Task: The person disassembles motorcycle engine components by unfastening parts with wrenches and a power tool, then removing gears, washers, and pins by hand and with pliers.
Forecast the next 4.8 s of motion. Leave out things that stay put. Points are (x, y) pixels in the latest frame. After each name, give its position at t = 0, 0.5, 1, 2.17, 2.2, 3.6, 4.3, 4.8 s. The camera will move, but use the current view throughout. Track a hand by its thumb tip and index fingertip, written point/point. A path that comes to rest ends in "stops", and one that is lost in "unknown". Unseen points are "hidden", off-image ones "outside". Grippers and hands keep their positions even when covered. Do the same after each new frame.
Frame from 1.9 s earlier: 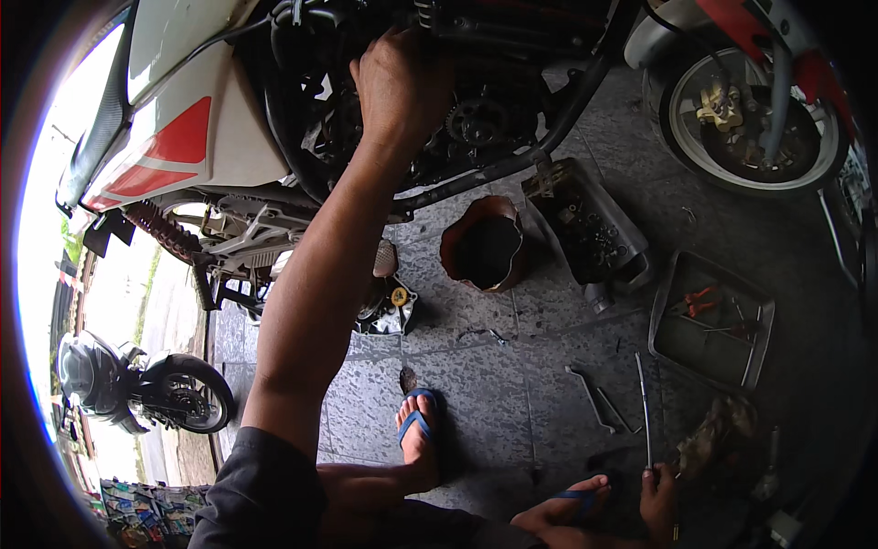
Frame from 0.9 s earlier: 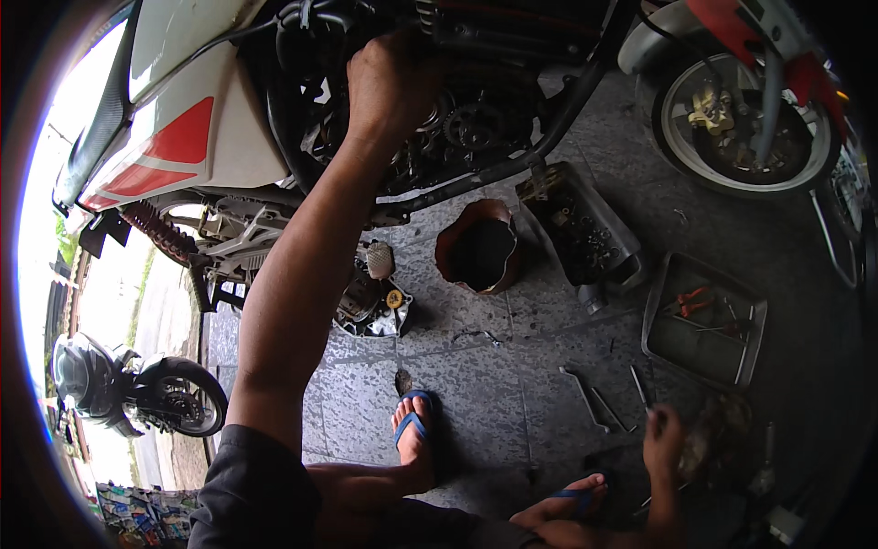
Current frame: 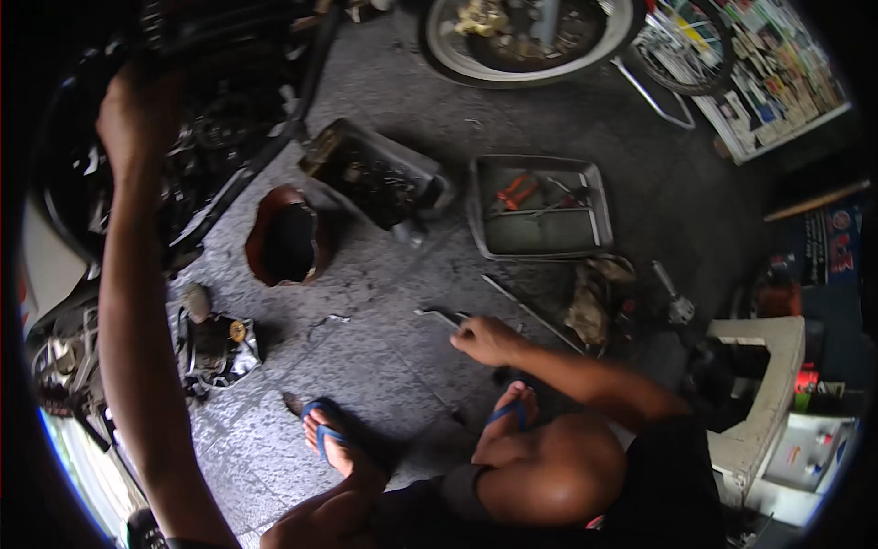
cordless impact wrench: (682, 313) (683, 319) (659, 309) (227, 226) (226, 224) (197, 237) (202, 257) (352, 380)
long metal socket: (663, 277) (661, 281) (620, 269) (180, 141) (178, 140) (189, 140) (177, 159) (314, 267)
left hand: (170, 63)/(157, 65) (155, 84)/(141, 80) (401, 160)/(365, 133) (200, 134)/(233, 132) (195, 134)/(231, 130) (297, 249)/(304, 239) (215, 194)/(254, 178) (351, 248)/(374, 258)
right hand: (453, 335)/(463, 337) (649, 338)/(661, 333) (579, 308)/(588, 288) (253, 237)/(270, 190) (249, 237)/(266, 188) (263, 241)/(273, 227) (273, 248)/(282, 198) (450, 361)/(443, 334)

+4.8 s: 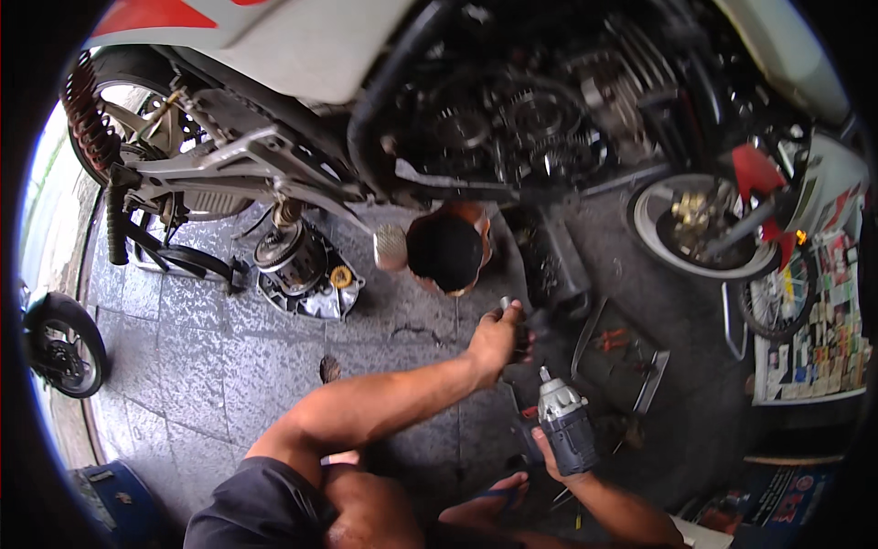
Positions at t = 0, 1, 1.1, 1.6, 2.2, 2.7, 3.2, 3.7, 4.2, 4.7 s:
cordless impact wrench: (567, 425) (642, 503) (637, 511) (634, 517) hidden hidden hidden hidden hidden hidden
long metal socket: (505, 306) (512, 372) (524, 383) (535, 387) (548, 393) stops
small dark pinion gear: (562, 164) (562, 164) (562, 164) (562, 164) (562, 164) (562, 164) (559, 185) (556, 203) (563, 283) (551, 293)
small dark wad: hidden hidden hidden hidden hidden hidden hidden (489, 155) (437, 262) (423, 323)
left hand: (515, 305)/(520, 323) (503, 382)/(488, 364) (514, 392)/(500, 378) (537, 399)/(532, 389) (494, 345)/(491, 327) (547, 265)/(543, 241) (515, 139)/(488, 109) (515, 164)/(495, 141) (459, 258)/(463, 255) (438, 324)/(438, 321)
right hand: (533, 434)/(540, 412) (644, 489)/(645, 491) (639, 493)/(638, 495) (628, 499)/(632, 503) (582, 472)/(589, 466) (608, 343)/(605, 333) (568, 158)/(533, 159) (581, 194)/(548, 197) (567, 271)/(560, 281) (548, 306)/(549, 278)

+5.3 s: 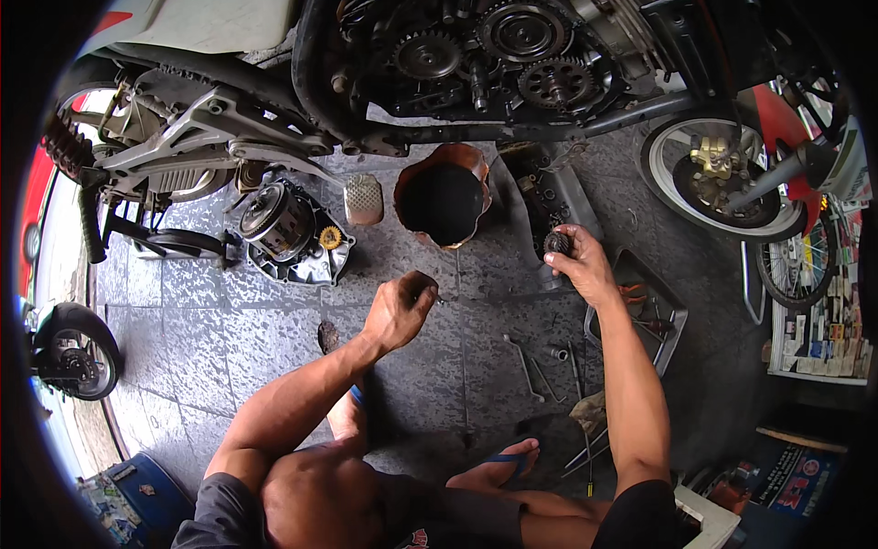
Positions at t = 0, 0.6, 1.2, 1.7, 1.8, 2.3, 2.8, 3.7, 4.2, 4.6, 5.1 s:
small dark pinion gear: (558, 244) (574, 223) (471, 273) (562, 244) (572, 240) (533, 292) (497, 266) (497, 266) (458, 277) (353, 281) hidden
small dark wad: (416, 288) (409, 295) (422, 286) hidden hidden hidden hidden (403, 299) (415, 328) (410, 329) (405, 331)
left hand: (431, 289)/(430, 287) (423, 296)/(421, 294) (455, 279)/(460, 281) (447, 286)/(453, 293) (443, 287)/(450, 295) unknown
right hand: (551, 253)/(556, 231) (564, 225)/(573, 213) (464, 288)/(474, 254) (553, 255)/(566, 234) (565, 247)/(575, 231) (539, 286)/(536, 279) (523, 308)/(526, 290) (532, 253)/(540, 245) (461, 285)/(463, 268) (370, 293)/(366, 286) (567, 329)/(570, 325)

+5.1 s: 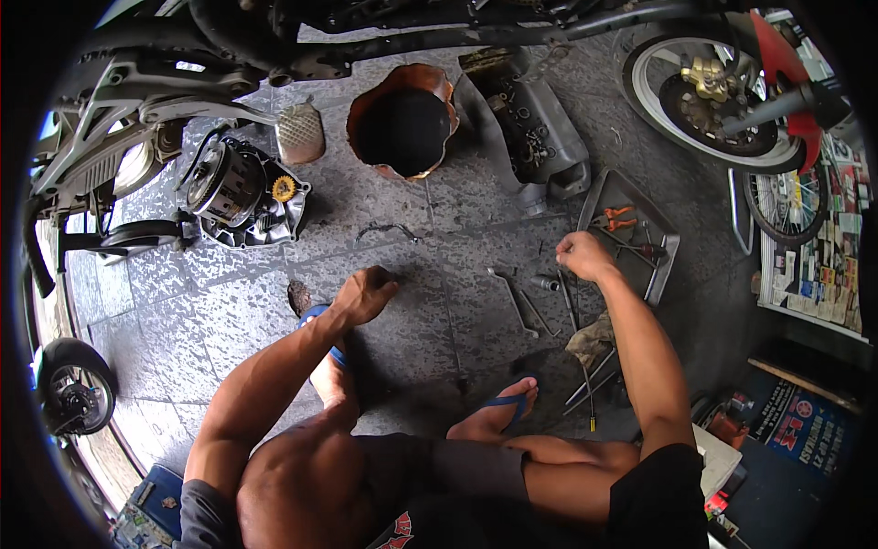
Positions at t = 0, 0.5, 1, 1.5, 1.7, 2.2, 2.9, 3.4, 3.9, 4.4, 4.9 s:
small metal washer: (560, 257) (496, 248) (414, 239) (413, 201) (519, 152) (553, 158) (335, 204) (314, 206) hidden hidden hidden
left hand: (396, 285)/(389, 282) (406, 287)/(396, 282) (415, 291)/(405, 288) (391, 287)/(384, 283) (391, 287)/(386, 285) (399, 294)/(393, 291) (430, 295)/(423, 296) (431, 291)/(425, 290) (408, 291)/(400, 297) (406, 285)/(402, 290) (411, 286)/(403, 285)
right hand: (555, 258)/(558, 252) (513, 270)/(522, 263) (412, 241)/(418, 233) (413, 207)/(420, 198) (514, 155)/(519, 154) (556, 157)/(559, 160) (331, 214)/(340, 208) (310, 204)/(319, 198) (437, 159)/(441, 163) outside outside

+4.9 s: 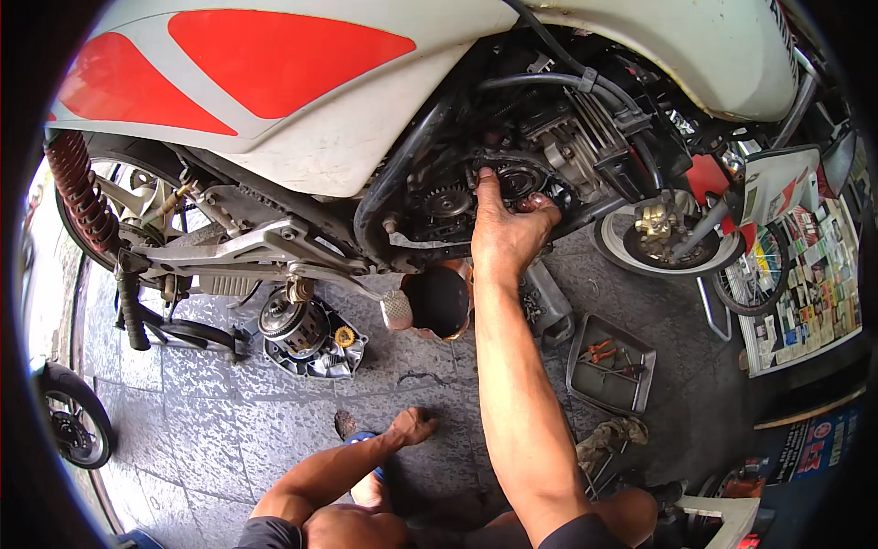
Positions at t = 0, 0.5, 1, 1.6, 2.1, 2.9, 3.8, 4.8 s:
large steel gear with holes: (529, 212) (529, 212) (529, 212) (525, 212) (527, 213) (531, 218) (533, 216) (529, 294)
left hand: (436, 421)/(428, 420) (435, 415)/(429, 414) (439, 418)/(432, 416) (450, 415)/(444, 413) (446, 417)/(442, 416) (505, 353)/(500, 349) (538, 256)/(501, 214) (515, 302)/(517, 301)
right hand: (485, 172)/(532, 198) (549, 206)/(558, 218) (547, 185)/(536, 212) (545, 187)/(543, 214) (547, 187)/(544, 206) (537, 197)/(534, 213) (547, 227)/(547, 230) (540, 299)/(541, 298)

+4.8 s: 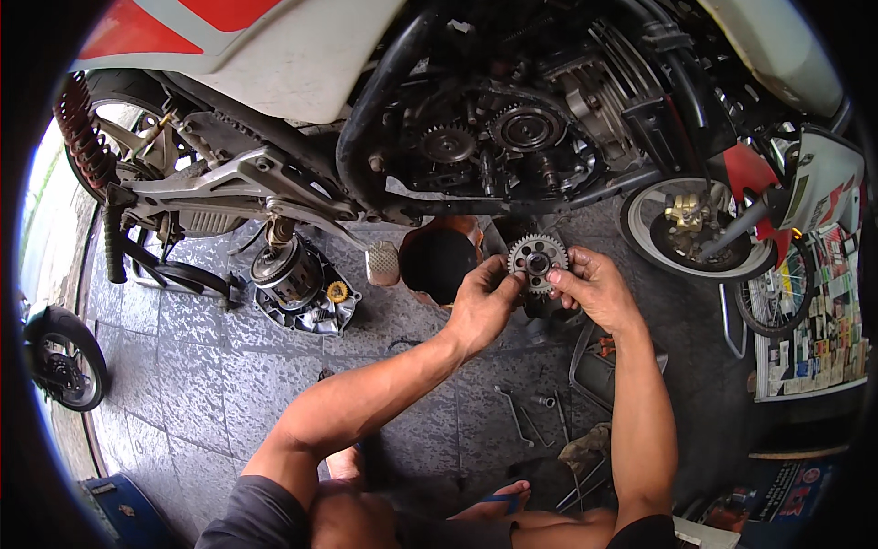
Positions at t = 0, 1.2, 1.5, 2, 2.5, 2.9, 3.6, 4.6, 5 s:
large steel gear with holes: (536, 264) (512, 291) (361, 312) hidden hidden hidden hidden hidden hidden
left hand: (521, 273)/(525, 272) (494, 334)/(495, 335) (464, 409)/(460, 410) (439, 412)/(440, 410) (444, 357)/(441, 356) (498, 142)/(492, 107) (505, 126)/(492, 107) (501, 130)/(487, 108) (496, 123)/(489, 113)
right hand: (550, 273)/(551, 273) (524, 292)/(520, 288) (373, 313)/(373, 319) (303, 313)/(306, 323) (437, 329)/(450, 337) (533, 160)/(530, 159) (528, 141)/(526, 138) (522, 135)/(527, 143) (524, 134)/(527, 144)

